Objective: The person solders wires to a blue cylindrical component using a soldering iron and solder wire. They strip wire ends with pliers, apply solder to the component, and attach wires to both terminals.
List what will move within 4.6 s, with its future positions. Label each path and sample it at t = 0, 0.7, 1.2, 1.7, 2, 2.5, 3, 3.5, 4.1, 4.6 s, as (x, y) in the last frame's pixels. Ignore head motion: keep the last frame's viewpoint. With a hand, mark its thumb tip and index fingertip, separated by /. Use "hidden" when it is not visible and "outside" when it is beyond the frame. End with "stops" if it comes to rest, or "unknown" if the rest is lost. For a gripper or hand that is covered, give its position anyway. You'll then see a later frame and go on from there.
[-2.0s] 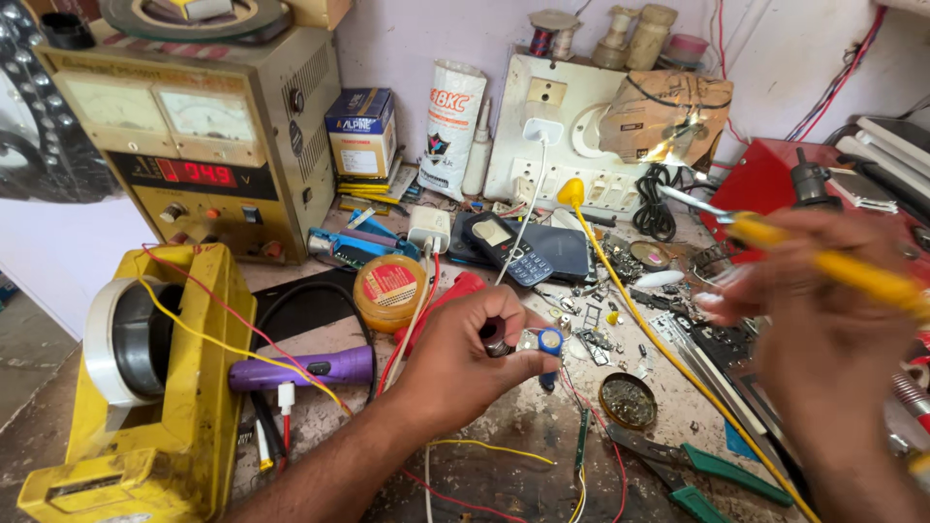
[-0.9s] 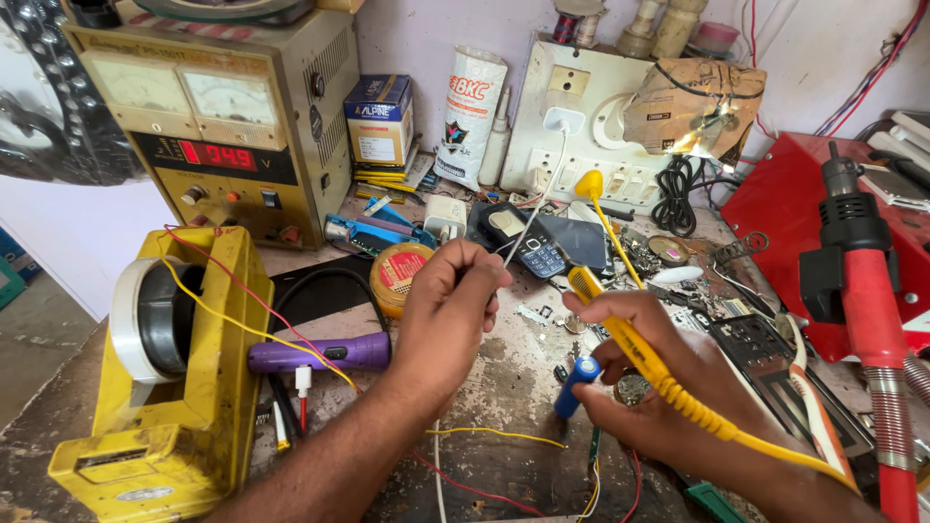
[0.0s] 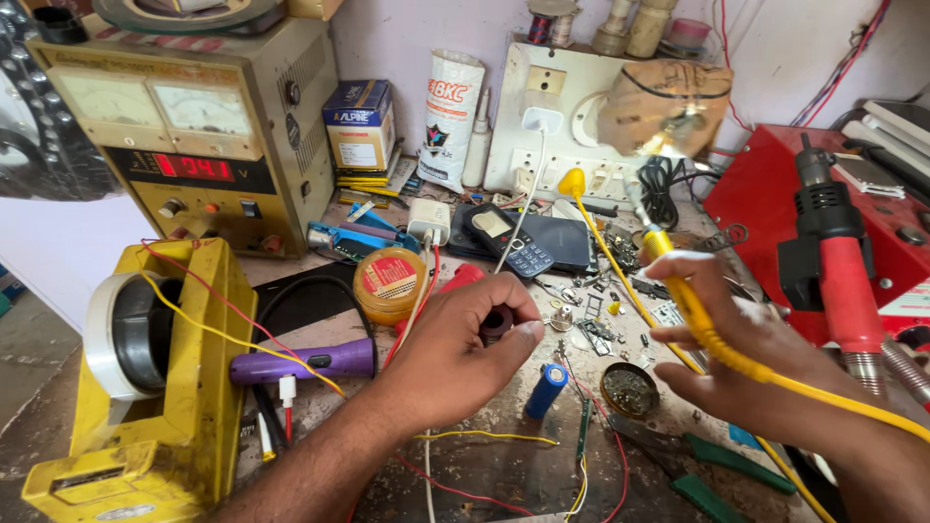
yellow soldering iron: (668, 264) (620, 286) (674, 248) (706, 228) (677, 240) (720, 230) (724, 234) (692, 255) (678, 256) (654, 289)
small spool of solder wire: (494, 323) (500, 330) (516, 339) (534, 358) (543, 367) (527, 357) (519, 353) (525, 360) (532, 368) (502, 328)
round metal flux tin: (629, 392) (623, 383) (628, 355) (628, 334) (621, 345) (624, 327) (618, 327) (606, 333) (599, 334) (658, 373)
left hand: (537, 334)/(527, 333) (542, 337)/(533, 335) (551, 348)/(549, 344) (576, 367)/(570, 356) (575, 372)/(573, 356) (571, 364)/(566, 346) (565, 349)/(559, 337) (553, 353)/(535, 349) (555, 347)/(544, 335) (544, 322)/(550, 316)
right hand: (653, 368)/(650, 271) (649, 407)/(618, 310) (631, 389)/(664, 271) (639, 386)/(704, 279) (620, 392)/(679, 279) (622, 378)/(702, 273) (622, 378)/(686, 291) (601, 390)/(669, 314) (593, 387)/(672, 310) (653, 406)/(650, 313)

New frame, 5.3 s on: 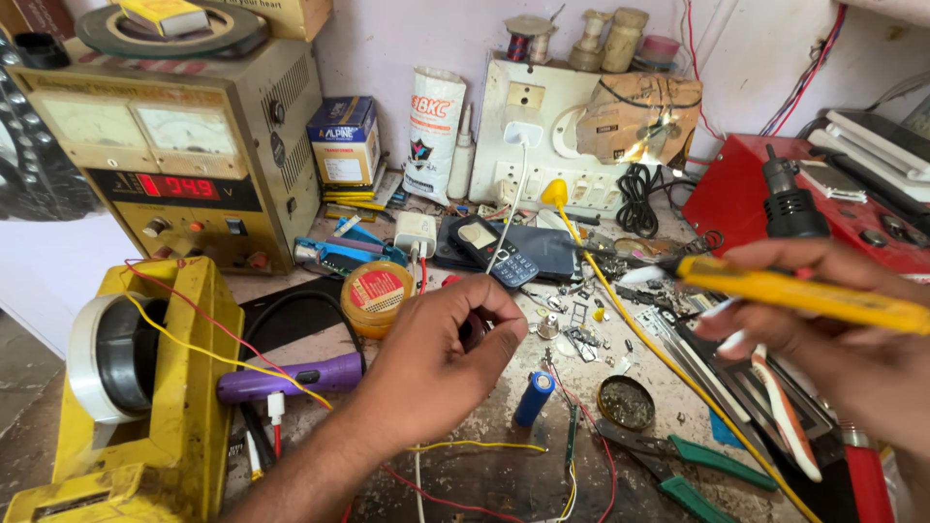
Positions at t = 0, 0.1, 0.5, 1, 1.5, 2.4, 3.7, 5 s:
yellow soldering iron: (727, 279) (752, 256) (790, 308) (745, 341) (731, 344) (721, 350) (722, 352) (719, 357)
small spool of solder wire: (472, 331) (471, 333) (480, 352) hidden hidden hidden hidden hidden
left hand: (516, 332)/(510, 332) (517, 340)/(510, 341) (522, 368)/(515, 367) (518, 372)/(510, 373) (522, 375)/(510, 377) (519, 377)/(511, 376) (519, 378)/(508, 376) (540, 423)/(536, 380)
right hand: (761, 306)/(742, 263) (821, 271)/(784, 252) (874, 280)/(828, 304) (812, 310)/(792, 322) (796, 318)/(780, 328) (780, 325)/(768, 333) (783, 330)/(770, 335) (779, 333)/(768, 340)

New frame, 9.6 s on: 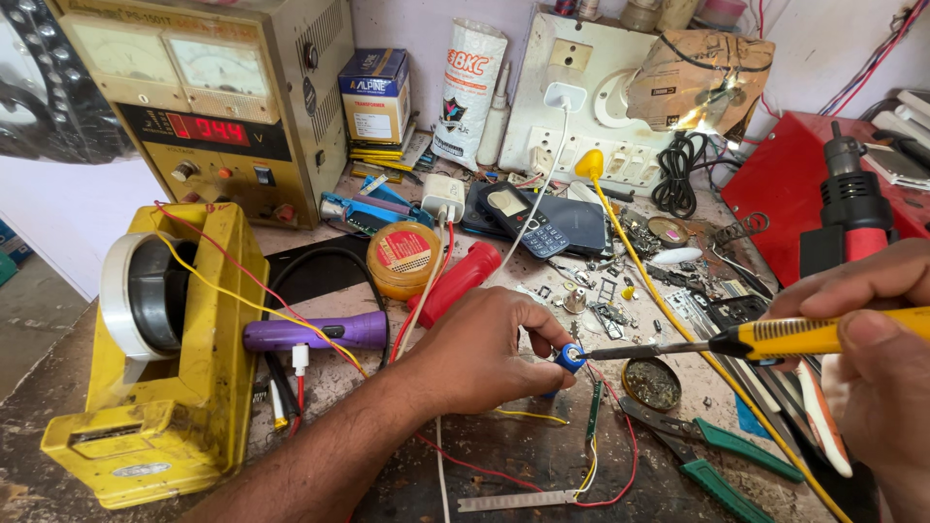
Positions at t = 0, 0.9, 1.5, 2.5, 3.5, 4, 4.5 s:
yellow soldering iron: (776, 338) (814, 311) (817, 286) (833, 270) (850, 276) outside (918, 235)
left hand: (568, 383)/(564, 359) (566, 395)/(565, 339) (509, 368)/(511, 356) (253, 64)/(312, 40) (386, 82)/(405, 78) (424, 308)/(441, 308) (317, 378)/(335, 353)
right hand: (853, 316)/(830, 316) (914, 295)/(868, 302) (907, 276)/(867, 280) (924, 255)/(885, 262) (918, 244)/(886, 264) outside (929, 214)/outside

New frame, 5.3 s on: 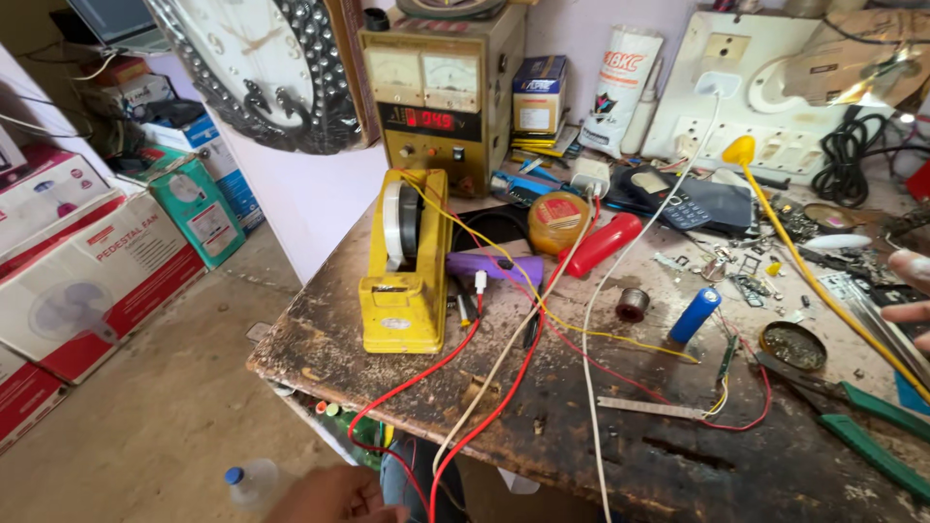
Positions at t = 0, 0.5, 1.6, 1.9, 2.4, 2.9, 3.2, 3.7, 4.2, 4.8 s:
thin red and black wire pair: hidden hidden (802, 88) (697, 133) (398, 217) (424, 212) (433, 213) (440, 213) (449, 214) (465, 211)
left hand: (405, 509)/(386, 501) (430, 483)/(411, 471) (777, 76)/(701, 119) (705, 118)/(692, 98) (739, 177)/(736, 186) (727, 187)/(738, 190) (729, 203)/(735, 209) (717, 210)/(722, 209) (722, 221)/(717, 228) (722, 244)/(720, 248)

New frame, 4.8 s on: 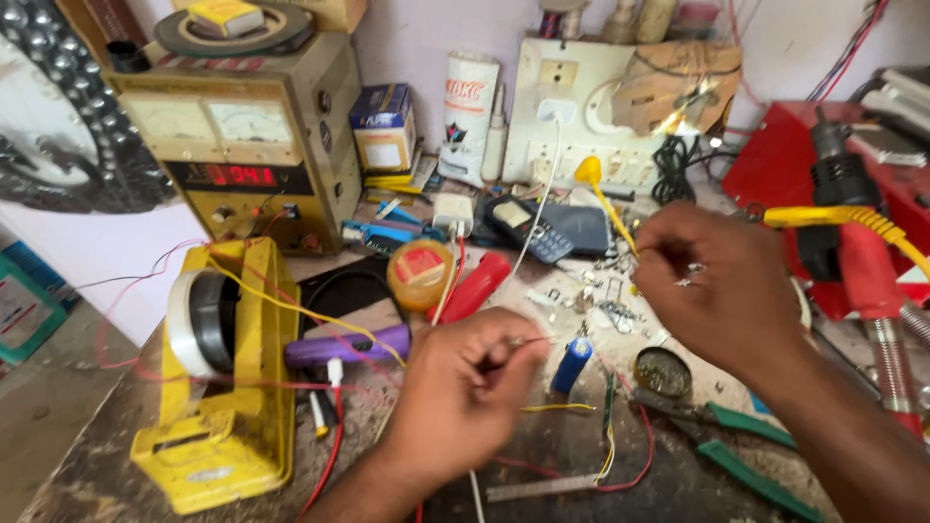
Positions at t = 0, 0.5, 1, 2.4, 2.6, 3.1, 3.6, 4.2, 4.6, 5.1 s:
green-handled pliers: (702, 427) (702, 427) (702, 427) (615, 326) (596, 311) (566, 319) (568, 325) (571, 326) (584, 317) (577, 325)
thin red and black wire pair: (218, 381) (205, 385) (188, 384) (153, 385) (149, 381) (155, 376) stops
left hand: (541, 350)/(540, 355) (506, 328)/(514, 321) (502, 322)/(507, 320) (484, 317)/(487, 305) (477, 309)/(483, 292) (486, 306)/(498, 305) (496, 321)/(501, 318) (497, 325)/(501, 318) (499, 329)/(512, 320) (503, 337)/(509, 328)
right hand: (626, 254)/(630, 247) (648, 258)/(650, 276) (557, 306)/(546, 291) (624, 359)/(603, 293) (605, 342)/(569, 249) (590, 356)/(558, 252) (591, 355)/(560, 264) (605, 344)/(574, 278) (625, 351)/(586, 261) (610, 369)/(577, 272)

